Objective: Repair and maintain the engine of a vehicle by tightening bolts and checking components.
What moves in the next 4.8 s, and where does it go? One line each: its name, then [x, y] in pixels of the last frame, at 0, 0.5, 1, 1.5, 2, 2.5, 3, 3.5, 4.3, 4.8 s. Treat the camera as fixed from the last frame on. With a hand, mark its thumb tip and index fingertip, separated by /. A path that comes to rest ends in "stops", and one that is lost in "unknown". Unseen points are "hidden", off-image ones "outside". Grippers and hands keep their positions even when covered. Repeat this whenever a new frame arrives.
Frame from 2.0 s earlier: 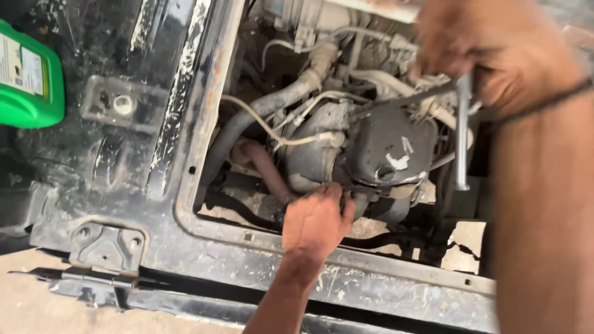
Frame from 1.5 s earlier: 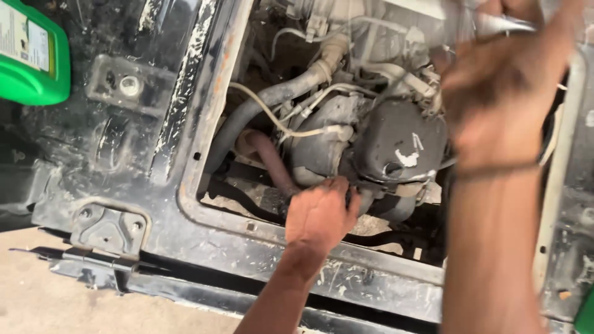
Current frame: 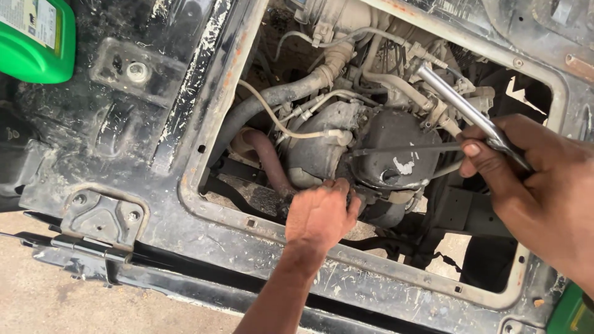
metal T-handle socket wrench: [469, 125] [434, 141] [419, 130] [424, 128] [443, 123] [426, 114] [469, 121] [458, 134] [449, 128] [429, 140]
small black engine part: [349, 199] [346, 199] [347, 201] [293, 76] [301, 116] [254, 164] [302, 207] [300, 201] [288, 202] [285, 208]
left hand: [354, 197]/[338, 198] [352, 194]/[337, 196] [356, 197]/[343, 191] [458, 59]/[419, 56] [468, 99]/[402, 106] [268, 138]/[277, 147] [315, 195]/[299, 198] [312, 189]/[298, 192] [298, 191]/[286, 195] [296, 196]/[286, 197]
right hand: [473, 145]/[470, 143] [431, 164]/[436, 166] [410, 142]/[428, 134] [412, 126]/[453, 133] [447, 105]/[471, 122] [421, 55]/[427, 48] [475, 100]/[445, 86] [503, 69]/[462, 68] [369, 62]/[354, 18] [381, 108]/[400, 120]

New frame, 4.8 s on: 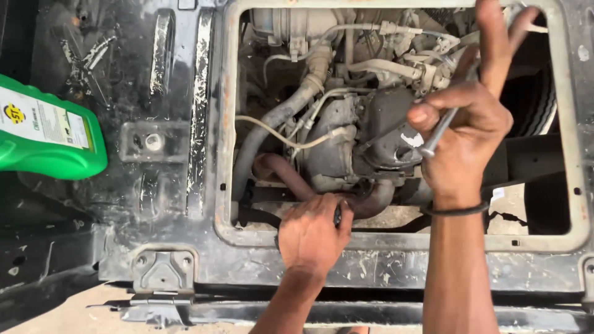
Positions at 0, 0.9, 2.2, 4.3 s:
metal T-handle socket wrench: [447, 116] [448, 92] [442, 110] hidden
left hand: [343, 202]/[334, 206] [339, 199]/[331, 206] [341, 197]/[330, 202] [411, 130]/[394, 119]
right hand: [392, 105]/[414, 107] [412, 36]/[418, 45] [419, 35]/[407, 49] [373, 36]/[375, 41]

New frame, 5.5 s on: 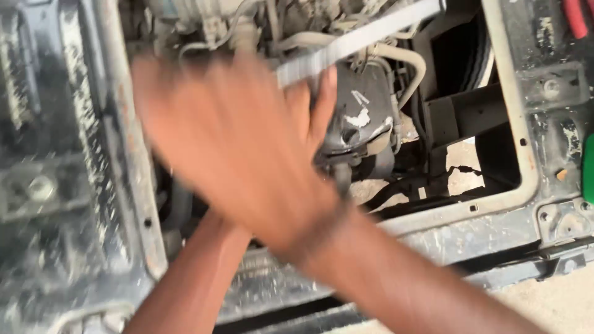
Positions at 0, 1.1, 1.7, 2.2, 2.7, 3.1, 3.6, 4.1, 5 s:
metal T-handle socket wrench: [329, 54] [404, 103] [325, 115] [420, 5] [389, 57] [425, 37] outside [380, 46] outside
left hand: [379, 95]/[364, 100] [363, 95]/[354, 96] [345, 78]/[345, 76] [405, 69]/[390, 78] [383, 95]/[369, 102] [380, 76]/[376, 81] [385, 78]/[371, 78] [362, 89]/[365, 83] [352, 95]/[342, 54]
right hand: [183, 63]/[186, 33] outside outside [413, 4]/outside [365, 19]/[386, 2] [398, 20]/outside [347, 54]/outside outside/[362, 6] [431, 28]/[441, 37]

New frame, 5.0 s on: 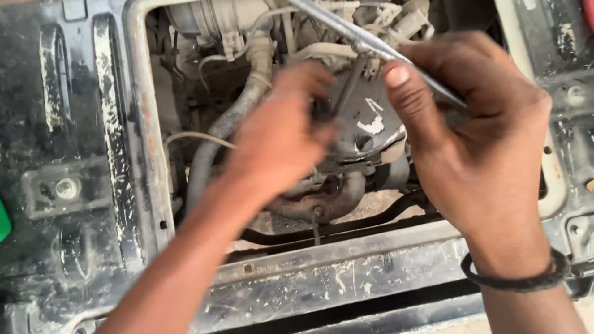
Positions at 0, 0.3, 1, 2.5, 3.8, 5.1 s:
metal T-handle socket wrench: [367, 46] [342, 107] [337, 141] [298, 113] [361, 105] [327, 87]
small black engine part: [322, 111] [288, 35] [444, 263] [277, 214] [284, 220] [287, 226]
left hand: [338, 128]/[329, 92] [320, 18]/[295, 21] [396, 183]/[413, 209] [324, 127]/[312, 140] [351, 127]/[338, 111] [339, 126]/[336, 115]
right hand: [385, 83]/[399, 87] [383, 111]/[372, 108] [224, 61]/[235, 90] [294, 111]/[311, 100] outside [304, 110]/outside

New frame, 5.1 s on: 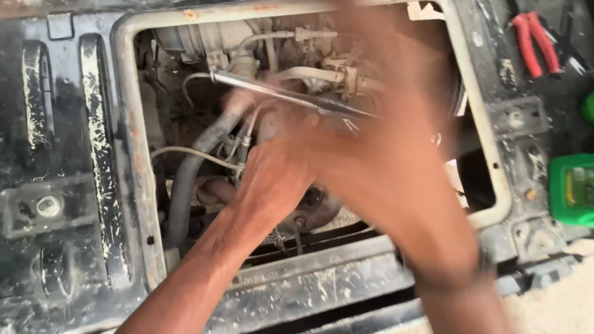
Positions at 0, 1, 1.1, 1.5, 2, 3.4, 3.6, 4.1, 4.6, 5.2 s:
metal T-handle socket wrench: [316, 104] [400, 120] [385, 106] [357, 141] [325, 123] [363, 57] [461, 67] [483, 65] [471, 69] [491, 77]
small black engine part: [278, 237] hidden hidden hidden hidden hidden hidden hidden hidden [404, 95]
left hand: [326, 138]/[323, 127] [349, 141]/[335, 132] [344, 140]/[337, 141] [332, 147]/[317, 137] [320, 139]/[306, 143] [313, 148]/[301, 142] [423, 124]/[401, 118] [447, 115]/[424, 107] [442, 110]/[422, 108] [412, 103]/[412, 95]
right hand: [298, 129]/[345, 13] [250, 196]/[256, 157] [360, 181]/[383, 133] [277, 41]/[277, 50] [318, 93]/[317, 69] [423, 77]/[439, 62] [479, 62]/[481, 57] [502, 74]/[513, 70] [495, 65]/[512, 59] [477, 72]/[494, 69]

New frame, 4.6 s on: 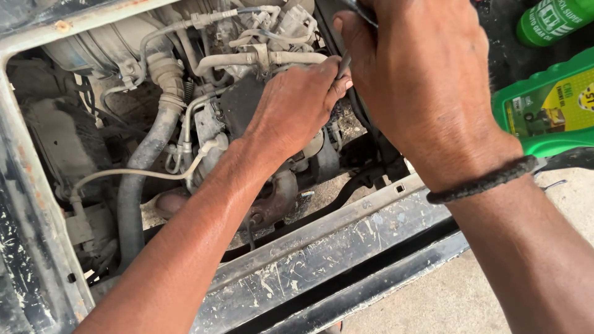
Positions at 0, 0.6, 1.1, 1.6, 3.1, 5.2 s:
metal T-handle socket wrench: [351, 32] [363, 39] [348, 80] [331, 55] [410, 64] [315, 59]
small black engine part: hidden [298, 79] hidden hidden [273, 234] [264, 228]
left hand: [350, 83]/[335, 85] [308, 85]/[309, 76] unknown
right hand: [350, 25]/[364, 14] [344, 37]/[364, 28] [347, 71]/[380, 68] [353, 49]/[370, 36] [362, 61]/[345, 69] outside

